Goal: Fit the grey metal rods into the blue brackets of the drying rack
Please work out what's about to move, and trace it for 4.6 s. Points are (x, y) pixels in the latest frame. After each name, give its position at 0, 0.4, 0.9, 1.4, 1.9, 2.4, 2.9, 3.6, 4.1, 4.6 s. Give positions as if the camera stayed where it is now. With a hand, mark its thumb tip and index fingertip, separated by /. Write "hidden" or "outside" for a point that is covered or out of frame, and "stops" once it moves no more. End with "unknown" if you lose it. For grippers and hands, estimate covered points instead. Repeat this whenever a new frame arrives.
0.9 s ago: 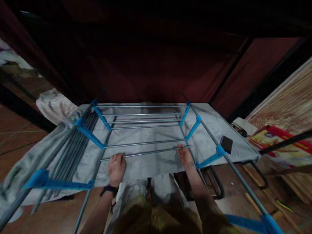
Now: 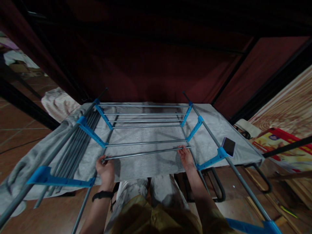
grey metal rod: (149, 152) (148, 153) (147, 152) (147, 148) (146, 146) (144, 142) (144, 138) (146, 139) (144, 142) (142, 141)
right hand: (183, 147)/(184, 148) (183, 147)/(184, 148) (184, 144)/(184, 145) (181, 137)/(182, 138) (181, 136)/(182, 137) (182, 137)/(182, 138) (182, 136)/(182, 137) (182, 136)/(182, 137) (153, 143)/(152, 143) (122, 144)/(116, 143)

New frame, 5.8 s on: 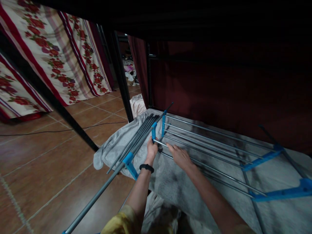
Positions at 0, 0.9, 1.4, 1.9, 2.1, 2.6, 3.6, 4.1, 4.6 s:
grey metal rod: (195, 161) (201, 164) (200, 165) (199, 164) (199, 164) (196, 165) (202, 162) stops
left hand: (158, 141)/(157, 140) (158, 142)/(158, 139) (157, 148)/(156, 142) (156, 147)/(157, 142) (156, 147)/(157, 143) (157, 149)/(155, 141) (179, 155)/(184, 154) stops
right hand: (174, 152)/(167, 145) (179, 156)/(170, 148) (175, 154)/(168, 148) (172, 154)/(168, 148) (170, 153)/(167, 149) (172, 153)/(169, 148) (262, 199)/(268, 190) (264, 192)/(259, 189) (267, 192)/(258, 189)

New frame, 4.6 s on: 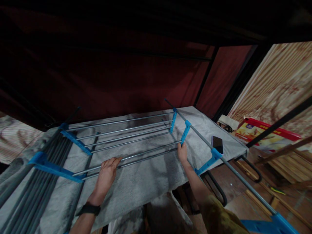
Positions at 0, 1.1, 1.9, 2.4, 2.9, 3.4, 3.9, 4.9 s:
grey metal rod: (137, 154) (136, 156) (135, 155) (135, 155) (135, 155) (134, 155) (134, 155) (132, 160)
left hand: (114, 167)/(123, 159) (135, 173)/(138, 165) (136, 164)/(142, 158) (137, 164)/(142, 159) (136, 164)/(142, 159) (136, 164)/(142, 159) (138, 163)/(142, 158) (78, 182)/(73, 182)
right hand: (181, 143)/(178, 144) (180, 152)/(179, 147) stops

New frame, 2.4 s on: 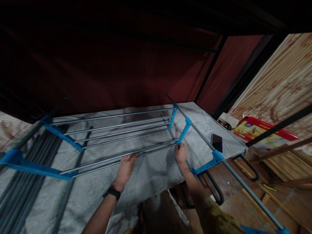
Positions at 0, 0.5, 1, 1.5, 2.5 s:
grey metal rod: (130, 153) (130, 153) (129, 153) (128, 154) (126, 160)
left hand: (132, 161)/(138, 156) (132, 162)/(138, 156) (132, 161)/(138, 156) (134, 161)/(138, 155) (67, 180)/(62, 180)

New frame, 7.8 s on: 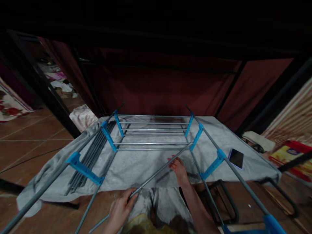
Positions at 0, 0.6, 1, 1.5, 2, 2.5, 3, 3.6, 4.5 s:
grey metal rod: (152, 177) (151, 175) (157, 171) (158, 167) (160, 168) (160, 167) (154, 162) (154, 161) (151, 160)
left hand: (135, 195)/(137, 191) (131, 185)/(136, 183) (134, 177)/(137, 177) (141, 170)/(143, 171) (144, 170)/(149, 168) (144, 169)/(147, 167) (138, 166)/(142, 164) (136, 166)/(139, 164) (123, 156)/(120, 155)
right hand: (174, 158)/(173, 157) (187, 160)/(188, 161) (191, 166)/(192, 167) (189, 167)/(189, 166) (189, 167)/(190, 167) (188, 167)/(189, 167) (190, 157)/(193, 158) (193, 154)/(196, 159) (191, 168)/(195, 166)

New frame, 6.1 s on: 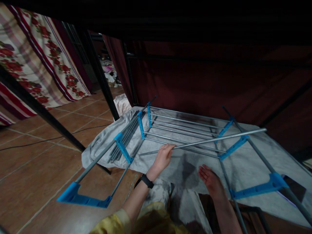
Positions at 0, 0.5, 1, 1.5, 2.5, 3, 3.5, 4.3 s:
grey metal rod: (184, 146) (177, 155) (172, 157) (175, 159) (175, 157) (181, 161) stops
left hand: (172, 151)/(177, 147) (166, 157)/(172, 154) (162, 159)/(169, 157) (157, 157)/(161, 155) (145, 151)/(145, 149) (145, 150)/(139, 146) (147, 151)/(146, 150) (150, 153)/(148, 152)
right hand: (204, 169)/(203, 166) (211, 169)/(209, 167) (213, 165)/(214, 165) (215, 165)/(219, 169) (219, 166)/(223, 171) (220, 172)/(225, 176) (218, 173)/(222, 175) (215, 170)/(219, 172)

